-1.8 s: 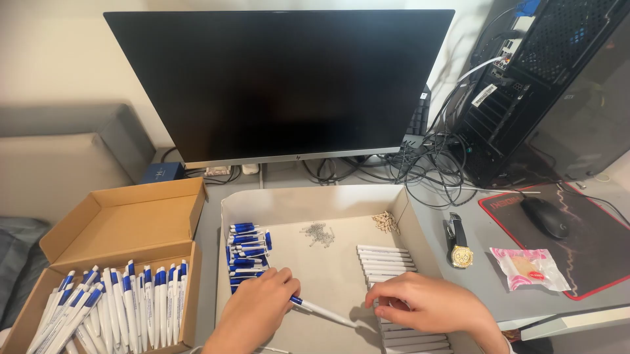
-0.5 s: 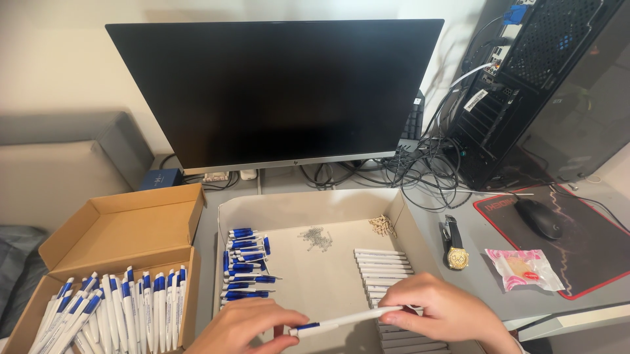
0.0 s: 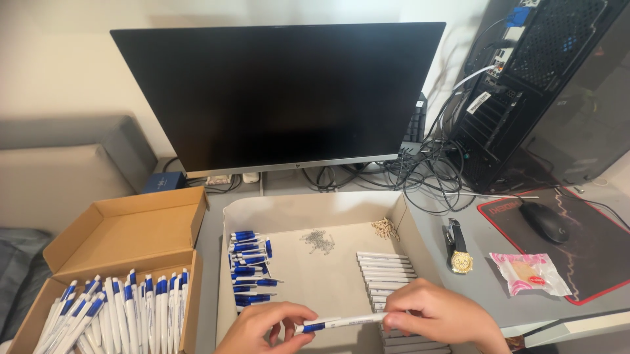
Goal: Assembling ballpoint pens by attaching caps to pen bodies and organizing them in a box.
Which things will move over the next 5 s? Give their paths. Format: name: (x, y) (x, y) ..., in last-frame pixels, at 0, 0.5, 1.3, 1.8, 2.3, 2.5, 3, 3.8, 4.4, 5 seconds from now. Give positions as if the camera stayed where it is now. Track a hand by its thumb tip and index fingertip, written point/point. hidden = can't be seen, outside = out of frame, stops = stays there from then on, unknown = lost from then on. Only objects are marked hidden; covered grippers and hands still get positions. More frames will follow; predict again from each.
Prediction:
left hand: (311, 336)/(318, 318) (308, 333)/(315, 319) (308, 335)/(315, 324) (310, 335)/(316, 326) (310, 333)/(316, 332) (310, 334)/(317, 328) (312, 335)/(318, 325) (313, 341)/(319, 325) (313, 338)/(315, 336) (312, 337)/(321, 322)
right hand: (384, 318)/(393, 332) (385, 313)/(393, 332) (381, 318)/(388, 326) (382, 316)/(378, 322) (382, 314)/(387, 311) (382, 313)/(387, 310) (383, 313)/(385, 314) (384, 310)/(392, 329) (382, 319)/(388, 322) (381, 320)/(388, 316)

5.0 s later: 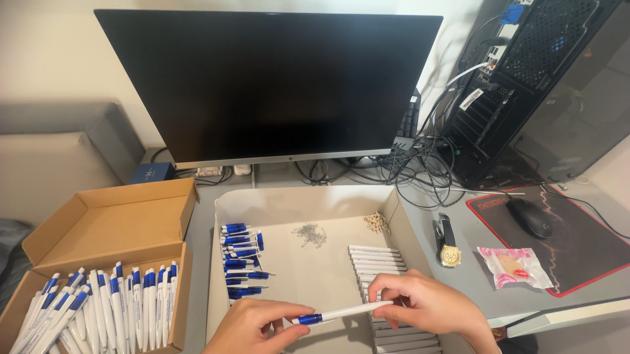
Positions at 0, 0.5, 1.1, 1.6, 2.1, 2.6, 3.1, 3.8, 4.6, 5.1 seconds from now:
right hand: (374, 312)/(380, 308) (376, 302)/(383, 316) (376, 305)/(384, 318) (375, 309)/(381, 314) (374, 312)/(380, 308) (373, 314)/(381, 305) (374, 310)/(380, 305) (376, 298)/(382, 317) (372, 311)/(377, 306) (374, 306)/(377, 310)

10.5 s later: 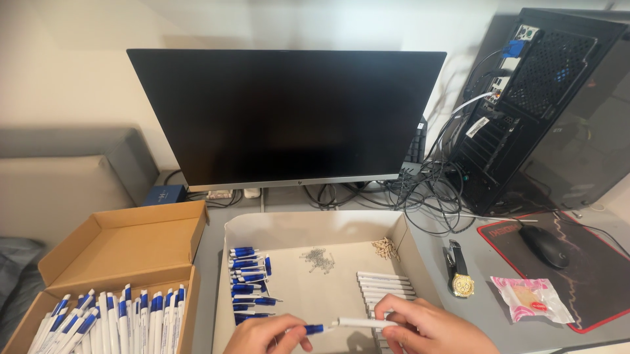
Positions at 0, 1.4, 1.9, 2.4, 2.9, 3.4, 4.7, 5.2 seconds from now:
white pen barrel: (367, 323) (375, 324) (373, 327) (375, 328) (375, 330) (374, 332) (370, 336) (370, 336)
blue and white pen cap: (313, 329) (329, 222) (371, 212) (402, 212) (392, 217) (282, 233) hidden hidden
left hand: (302, 328)/(309, 345) (320, 223)/(326, 222) (348, 213)/(353, 215) (383, 208)/(383, 223) (373, 207)/(374, 214) (254, 226)/(263, 234) (230, 248)/(237, 262) (231, 253)/(237, 266)
right hand: (383, 328)/(384, 328) (389, 337)/(393, 339) (389, 338)/(394, 339) (392, 339)/(397, 339) (391, 341)/(394, 340) (388, 344)/(393, 345) stops

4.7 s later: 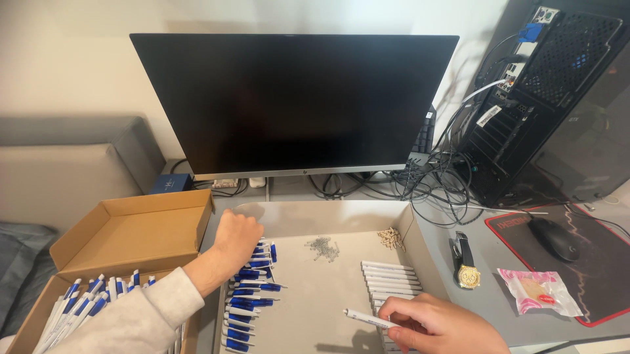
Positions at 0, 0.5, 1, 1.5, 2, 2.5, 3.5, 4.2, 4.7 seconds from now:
white pen barrel: (373, 321) (373, 321) (372, 321) (372, 315) (375, 312) (398, 324) (391, 315) stops
left hand: (236, 235)/(242, 249) (237, 240)/(243, 253) (238, 244)/(250, 258) (322, 300)/(325, 305) (325, 310)/(324, 313) (358, 325)/(352, 331) (301, 323)/(296, 324) (286, 317)/(277, 322) (304, 327)/(304, 322)
right hand: (388, 330)/(393, 333) (388, 330)/(394, 334) (386, 329)/(391, 334) (388, 322)/(391, 335) (388, 318)/(395, 333) (387, 330)/(382, 327) (390, 315)/(371, 315) (389, 318)/(373, 317) (389, 319)/(375, 321)

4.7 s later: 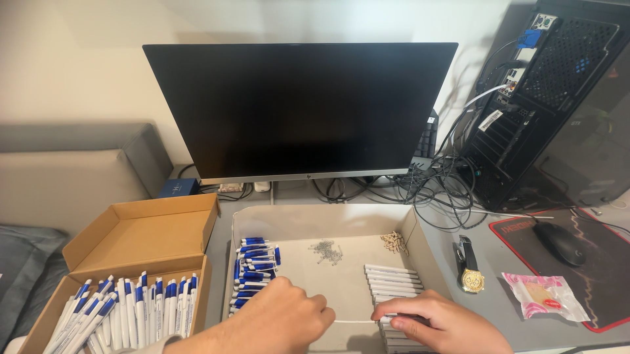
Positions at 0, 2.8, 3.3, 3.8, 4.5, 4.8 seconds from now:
white pen barrel: (392, 321) (398, 333) (398, 331) (397, 331) (395, 325) (395, 325)
right hand: (391, 322)/(377, 323) (390, 341)/(376, 339) (388, 339)/(374, 338) (389, 334)/(369, 334) (390, 333)/(371, 329) (389, 333)/(372, 329)

